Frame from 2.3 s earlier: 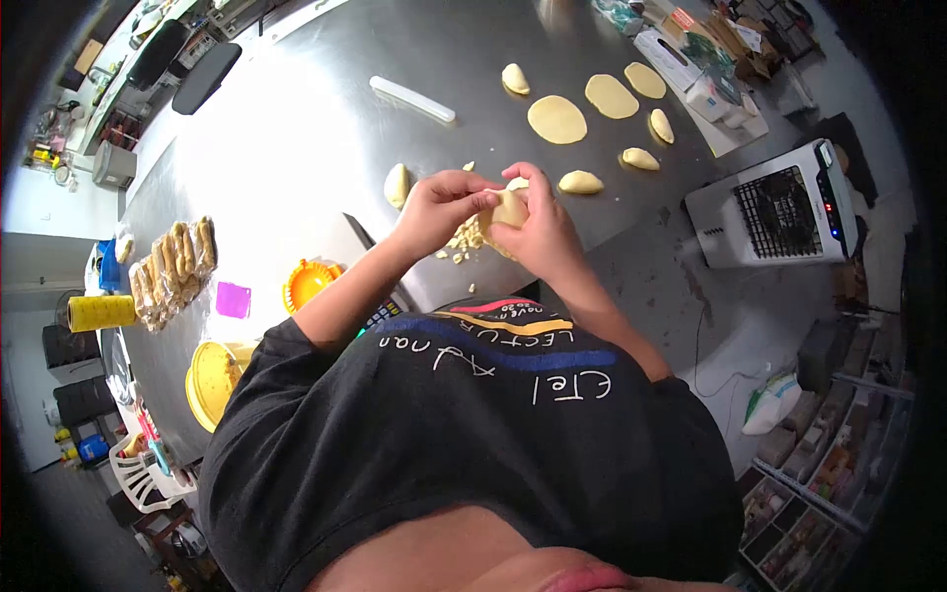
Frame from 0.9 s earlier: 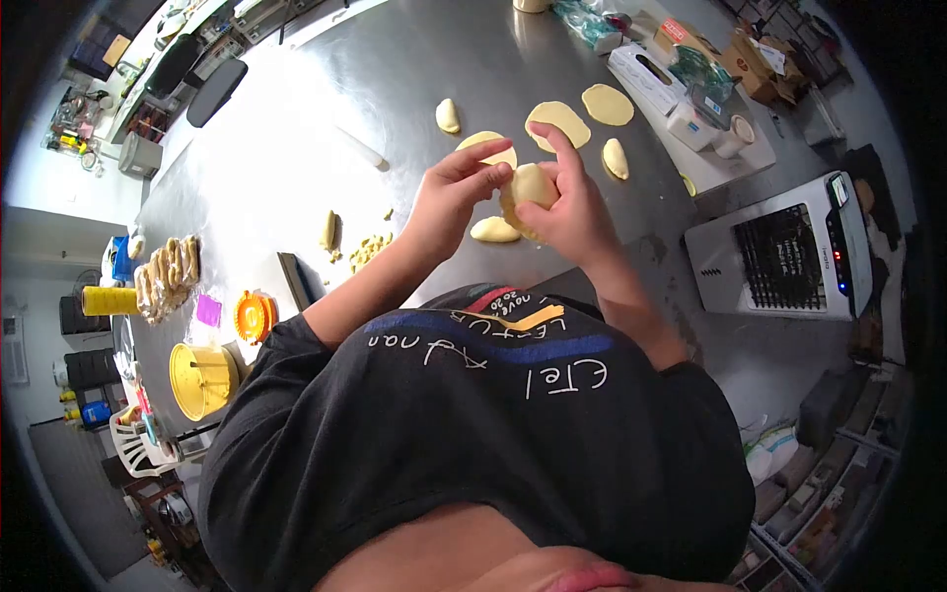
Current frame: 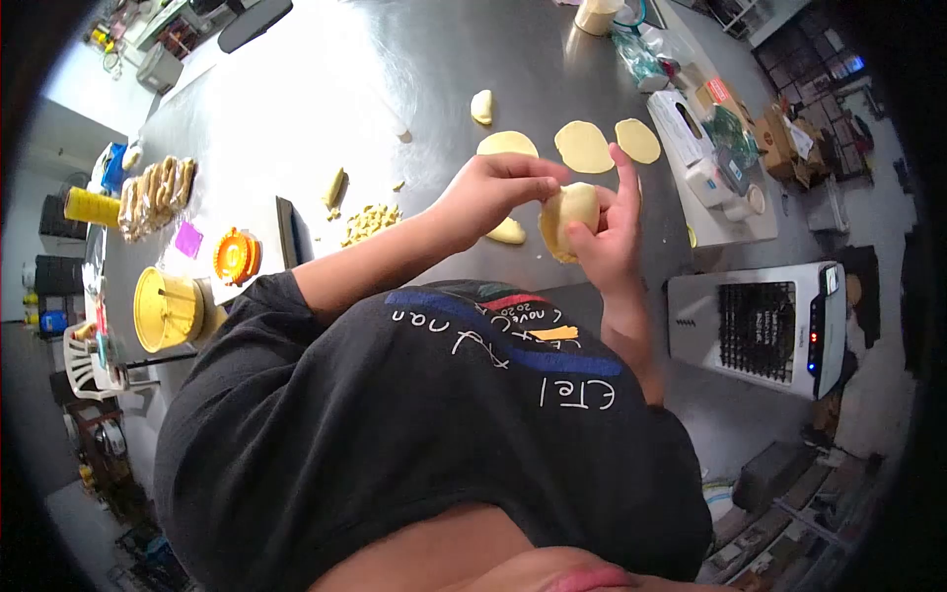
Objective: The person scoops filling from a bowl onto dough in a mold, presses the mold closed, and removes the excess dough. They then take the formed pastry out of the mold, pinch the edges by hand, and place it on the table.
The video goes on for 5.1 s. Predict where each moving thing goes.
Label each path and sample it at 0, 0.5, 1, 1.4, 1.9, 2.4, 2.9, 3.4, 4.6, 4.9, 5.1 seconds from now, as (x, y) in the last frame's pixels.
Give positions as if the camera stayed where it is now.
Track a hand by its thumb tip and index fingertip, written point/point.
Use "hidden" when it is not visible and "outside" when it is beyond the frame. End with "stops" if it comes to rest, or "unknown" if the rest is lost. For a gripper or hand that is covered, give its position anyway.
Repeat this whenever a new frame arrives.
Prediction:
half-moon filled pastry: (571, 216) (569, 213) (569, 205) (575, 204) (551, 199) (562, 204) (580, 195) (616, 198) (626, 187) stops
left hand: (548, 183)/(557, 180) (548, 203)/(547, 200) (539, 182)/(550, 180) (543, 205)/(551, 192) (510, 187)/(514, 190) (528, 204)/(535, 191) (546, 171)/(554, 179) (581, 202)/(585, 180) (577, 182)/(578, 178) (590, 167)/(597, 174) (586, 167)/(597, 169)
right hand: (569, 223)/(611, 147) (567, 218)/(616, 146) (558, 218)/(600, 149) (564, 214)/(612, 153) (541, 218)/(576, 145) (550, 208)/(593, 139) (578, 195)/(624, 135) (615, 200)/(670, 147) (634, 187)/(705, 144) stops

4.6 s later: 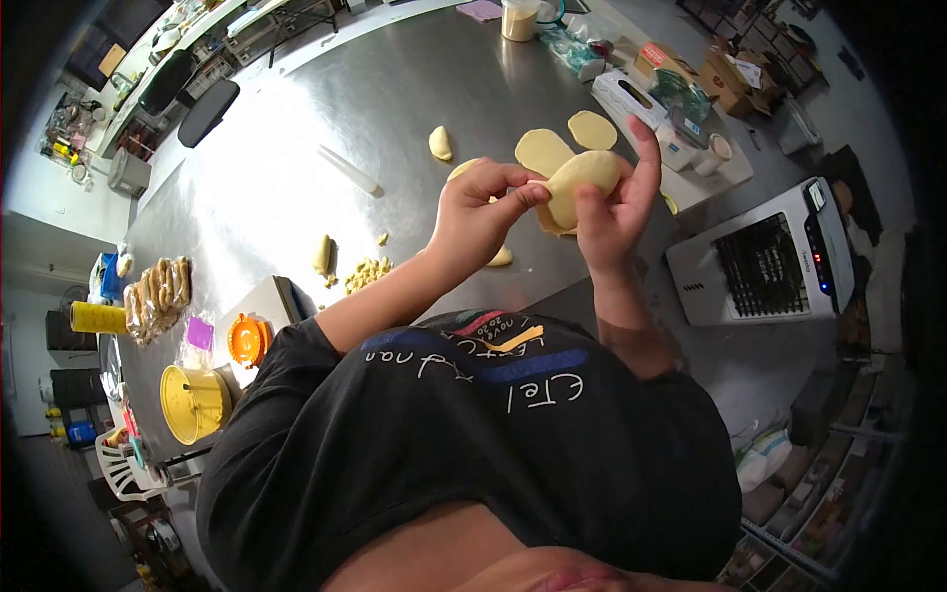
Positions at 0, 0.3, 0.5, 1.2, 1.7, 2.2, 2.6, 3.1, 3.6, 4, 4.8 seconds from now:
half-moon filled pastry: (576, 185) (577, 185) (575, 184) (573, 182) (581, 177) (575, 180) (584, 162) (593, 161) (609, 157) (611, 151) (621, 135)
left hand: (532, 195)/(533, 190) (536, 179)/(546, 181) (534, 179)/(546, 176) (531, 185)/(540, 185) (541, 202)/(541, 190) (528, 183)/(540, 186) (533, 183)/(540, 169) (536, 167)/(544, 166) (552, 180)/(558, 161) (550, 164)/(548, 157) (558, 158)/(559, 149)
right hand: (580, 184)/(634, 120) (582, 182)/(634, 120) (580, 181)/(631, 120) (579, 170)/(633, 117) (583, 165)/(639, 120) (582, 163)/(632, 112) (590, 147)/(657, 104) (607, 152)/(674, 112) (627, 150)/(698, 117) (616, 145)/(704, 119) (631, 125)/(713, 111)

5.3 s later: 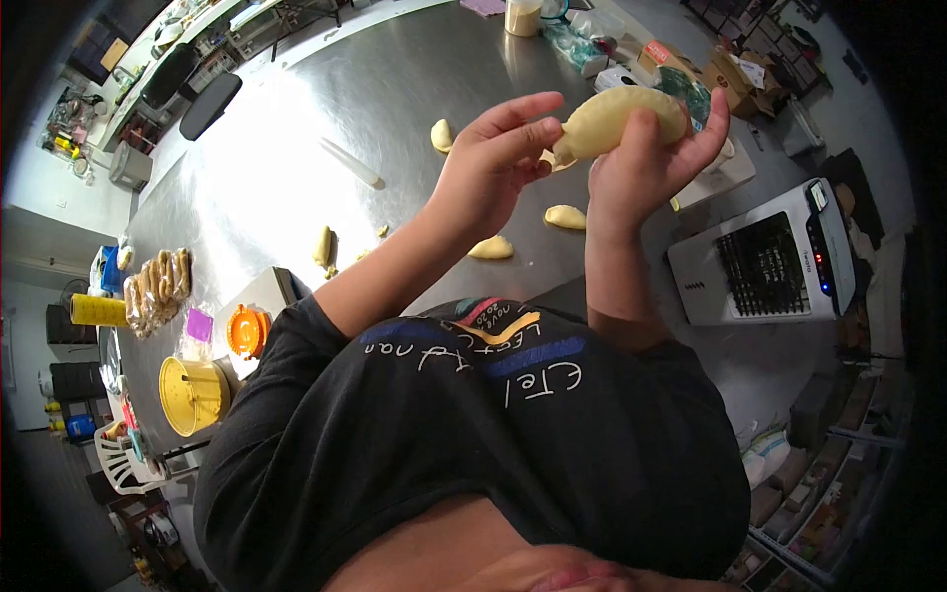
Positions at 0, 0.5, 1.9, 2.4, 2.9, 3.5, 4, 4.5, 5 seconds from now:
half-moon filled pastry: (621, 120) (627, 113) (263, 170) (228, 199) (223, 202) (226, 205) (218, 214) stops
left hand: (548, 118)/(561, 117) (564, 145)/(563, 123) (254, 227)/(263, 213) (220, 245)/(236, 221) (229, 243)/(236, 236) (224, 242)/(226, 222) (207, 242)/(212, 229) (208, 242)/(211, 225) (203, 242)/(208, 234)
right hand: (636, 109)/(715, 97) (647, 104)/(717, 92) (249, 167)/(304, 92) (216, 196)/(249, 133) (205, 202)/(229, 141) (208, 202)/(243, 141) (211, 214)/(246, 160) stops

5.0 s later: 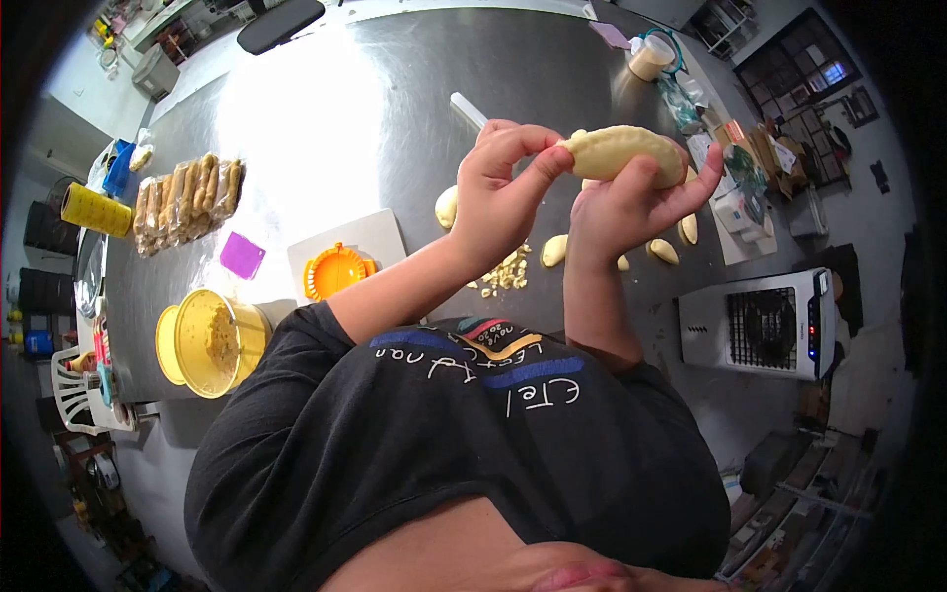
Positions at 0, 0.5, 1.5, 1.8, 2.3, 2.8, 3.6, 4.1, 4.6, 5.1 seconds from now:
half-moon filled pastry: (623, 154) (610, 149) (553, 176) (483, 150) (473, 158) stops
left hand: (568, 162)/(564, 154) (557, 159)/(557, 149) (553, 168)/(556, 176) (490, 148)/(473, 155) (566, 153)/(565, 144) (600, 181)/(597, 171) (622, 183)/(613, 179) (629, 188)/(621, 184) (623, 230)/(620, 198) (618, 227)/(615, 195)
right hand: (643, 154)/(717, 153) (622, 149)/(702, 142) (593, 157)/(607, 140) (618, 182)/(615, 163) (611, 172)/(606, 171) (609, 171)/(607, 172) (629, 183)/(624, 180) (636, 187)/(632, 185) (626, 188)/(618, 169) (629, 200)/(622, 178)

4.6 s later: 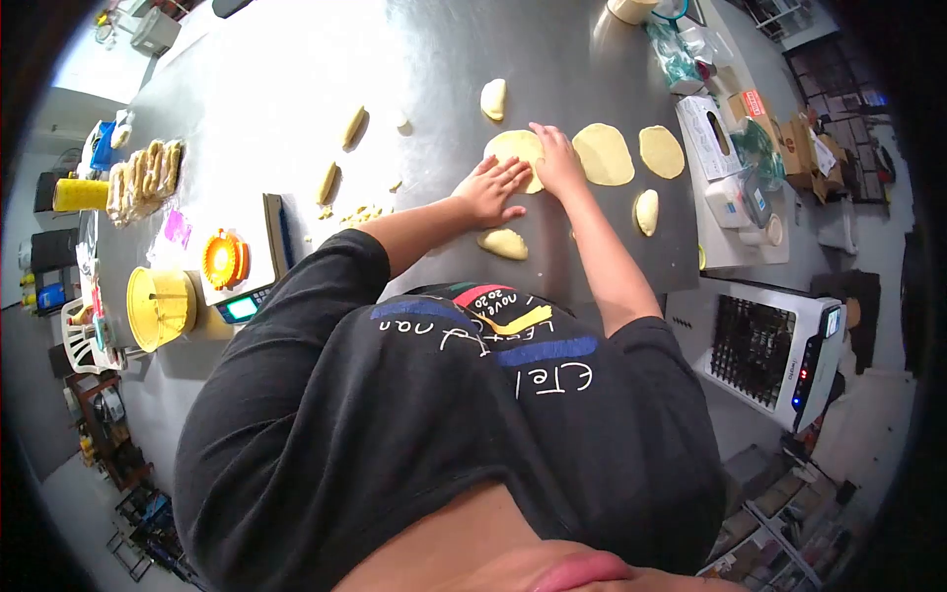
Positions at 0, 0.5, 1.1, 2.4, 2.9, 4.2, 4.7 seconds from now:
flat round dough disc: (516, 160) (517, 159) (517, 159) (523, 156) (521, 156) (493, 118) (365, 203)
left hand: (525, 210)/(528, 168) (517, 206)/(522, 163) (520, 195)/(531, 168) (522, 188)/(524, 175) (524, 185)/(526, 171) (472, 93)/(479, 101) (297, 182)/(364, 176)
right hand: (543, 154)/(533, 129) (548, 169)/(539, 141) (550, 175)/(544, 146) (536, 192)/(534, 166) (535, 183)/(537, 171) (523, 110)/(519, 94) (366, 168)/(352, 143)

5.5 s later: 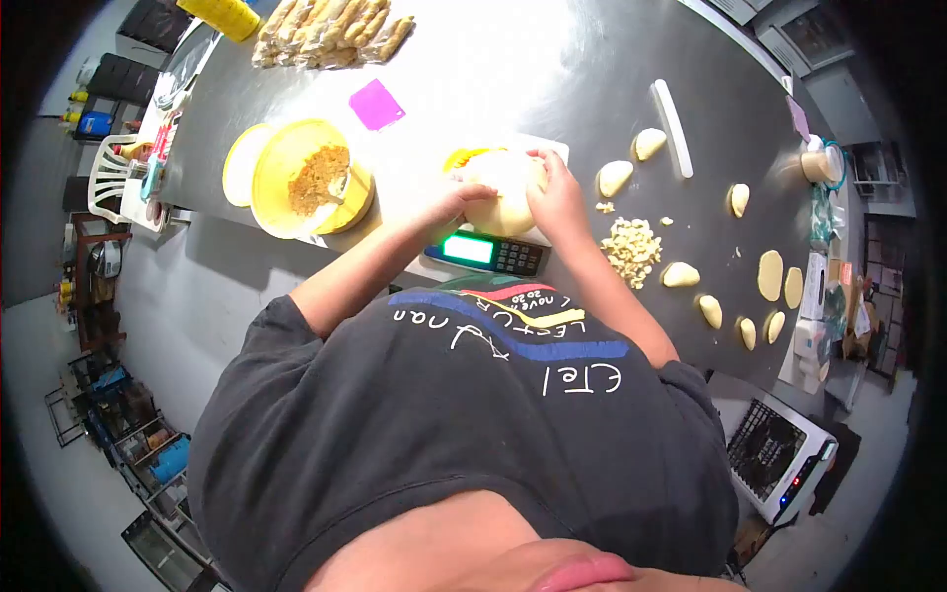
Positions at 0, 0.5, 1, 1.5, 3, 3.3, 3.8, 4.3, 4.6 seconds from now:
flat round dough disc: (500, 191) (491, 186) (485, 180) (487, 178) (488, 186) (480, 184) stops
left hand: (496, 192)/(499, 180) (469, 179)/(475, 175) (459, 175)/(460, 168) (458, 175)/(454, 166) (488, 224)/(465, 180) (459, 239)/(429, 210) (426, 292)/(410, 271) (292, 247)/(291, 237) (268, 224)/(269, 213)
right hand: (535, 182)/(532, 156) (520, 176)/(519, 151) (511, 170)/(513, 143) (513, 170)/(521, 141) (523, 218)/(501, 192) (531, 222)/(502, 193) (557, 231)/(544, 185) (546, 261)/(583, 211) (537, 266)/(575, 213)

